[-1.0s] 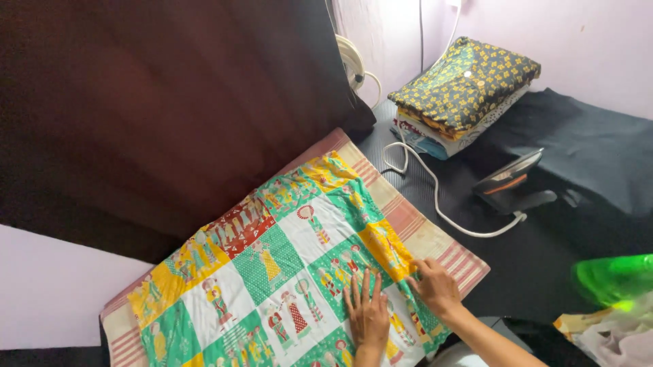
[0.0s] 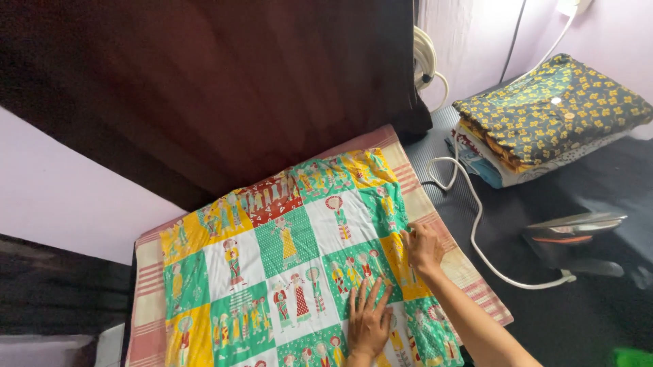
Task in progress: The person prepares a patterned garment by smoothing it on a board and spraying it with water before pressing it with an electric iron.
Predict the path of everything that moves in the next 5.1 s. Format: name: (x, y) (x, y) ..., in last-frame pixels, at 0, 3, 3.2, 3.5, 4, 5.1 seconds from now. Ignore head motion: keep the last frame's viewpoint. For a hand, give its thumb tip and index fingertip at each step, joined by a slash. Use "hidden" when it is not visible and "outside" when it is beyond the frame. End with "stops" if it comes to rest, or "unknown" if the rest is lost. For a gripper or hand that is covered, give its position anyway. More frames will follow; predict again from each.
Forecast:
green, yellow and white patterned garment: (291, 273) (286, 265) (293, 265) (288, 258) (292, 259) (286, 256)
right hand: (403, 233)/(410, 227) (300, 202)/(292, 182) (326, 224)/(320, 203) (325, 226)/(323, 205) (327, 229)/(325, 207) (328, 231)/(326, 207)

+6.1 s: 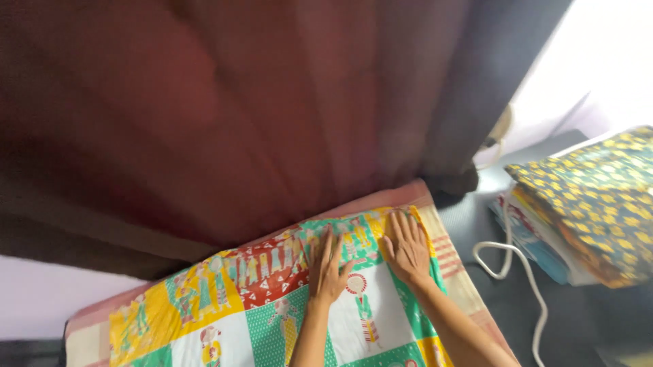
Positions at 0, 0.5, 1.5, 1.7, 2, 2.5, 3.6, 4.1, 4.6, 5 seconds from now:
green, yellow and white patterned garment: (291, 336) (316, 363) outside outside outside outside outside outside outside outside
left hand: (355, 263)/(343, 237) outside outside outside outside outside outside outside outside outside
right hand: (387, 242)/(396, 215) outside outside outside outside outside outside outside outside outside

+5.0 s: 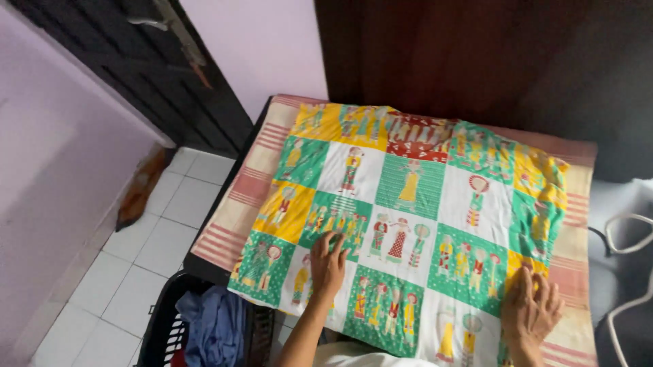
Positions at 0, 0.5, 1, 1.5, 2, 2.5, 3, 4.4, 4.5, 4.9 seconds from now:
green, yellow and white patterned garment: (400, 216) (405, 216) (411, 220) (410, 221) (417, 223) (422, 224) (412, 222) (407, 220) (410, 223) (405, 226)
left hand: (347, 250)/(344, 236) (292, 230)/(278, 213) (369, 271)/(373, 250) (398, 291)/(409, 271) (399, 290)/(411, 272) (401, 288)/(412, 270) (399, 274)/(402, 260) (272, 189)/(273, 189) (271, 192)/(272, 191) (270, 199)/(271, 200)
right hand: (514, 283)/(524, 269) (492, 286)/(515, 272) (522, 292)/(544, 277) (546, 285)/(559, 276) (558, 266)/(558, 269) (580, 267)/(577, 272) (560, 260)/(559, 259) (560, 276)/(567, 267) (565, 278)/(572, 268) (568, 269)/(566, 262)

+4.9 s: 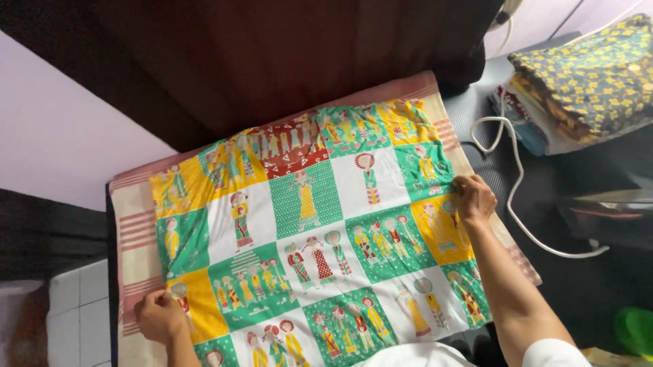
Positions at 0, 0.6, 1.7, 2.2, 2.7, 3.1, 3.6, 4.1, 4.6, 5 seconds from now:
green, yellow and white patterned garment: (314, 234) (316, 234) (317, 240) (326, 244) (320, 243) (323, 240) (321, 238) (314, 222) stops
left hand: (164, 294)/(165, 295) (227, 293)/(223, 294) (459, 334)/(470, 322) (439, 339)/(441, 346) (402, 304)/(391, 296) (382, 306)/(379, 307) (381, 310)/(374, 312) (363, 286)/(360, 286) (356, 279)/(355, 286) (377, 287)/(363, 286)
right hand: (458, 187)/(454, 182) (461, 225)/(466, 226) (473, 248)/(475, 245) (488, 247)/(487, 240) (490, 245)/(490, 241) (488, 243)/(493, 241) (453, 206)/(451, 191) (424, 123)/(433, 117) (425, 104)/(434, 100) (417, 105)/(418, 96)

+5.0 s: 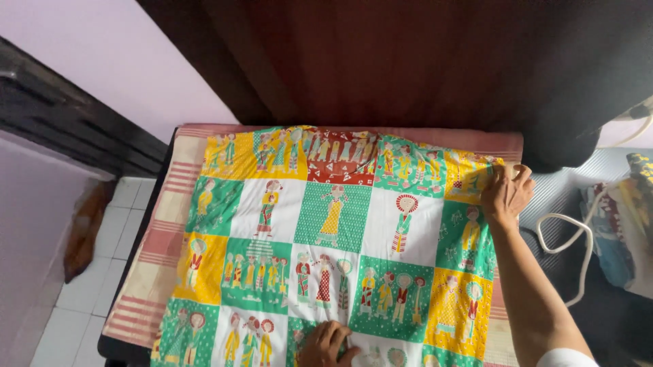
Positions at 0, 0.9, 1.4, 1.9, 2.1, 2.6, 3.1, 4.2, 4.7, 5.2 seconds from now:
green, yellow and white patterned garment: (329, 253) (324, 251) (307, 256) (306, 262) (304, 260) (308, 248) (308, 245) (335, 251) stops
left hand: (361, 346)/(349, 335) (244, 304)/(240, 292) (160, 305)/(155, 305) (151, 309)/(138, 307) (154, 316)/(147, 318) (153, 316)/(147, 318) (152, 315)/(145, 305) (215, 164)/(202, 148) (220, 148)/(223, 143) (328, 332)/(325, 296)
right hand: (491, 176)/(497, 167) (372, 321)/(376, 295) (361, 319)/(370, 293) (364, 325)/(371, 299) (329, 313)/(339, 290) (297, 300)/(305, 276) (302, 294)/(312, 270) (312, 303)/(323, 279) (314, 314)/(326, 290) (365, 341)/(376, 325)

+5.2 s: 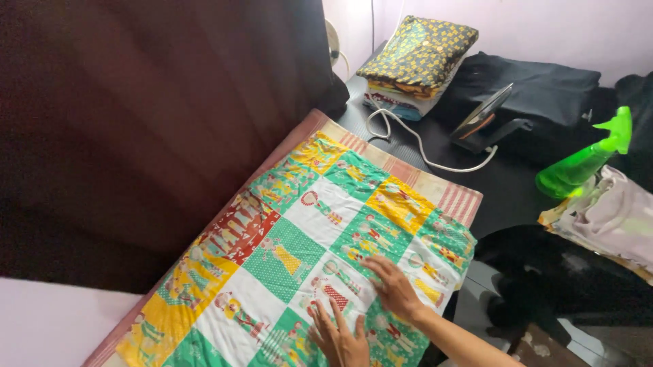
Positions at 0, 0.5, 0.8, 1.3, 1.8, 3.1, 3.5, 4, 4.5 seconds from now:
green spray bottle: (582, 165) (582, 165) (582, 165) (582, 165) (524, 221) (327, 278) (294, 318) (334, 351) outside
left hand: (360, 313)/(330, 299) (369, 314)/(342, 294) (370, 313)/(345, 292) (454, 266)/(446, 242) (416, 310)/(398, 290) outside outside outside outside
right hand: (374, 276)/(365, 259) (462, 226)/(470, 227) (473, 229)/(482, 225) (588, 170)/outside (518, 196)/(512, 176) (272, 287)/(291, 286) (230, 347)/(247, 339) outside outside

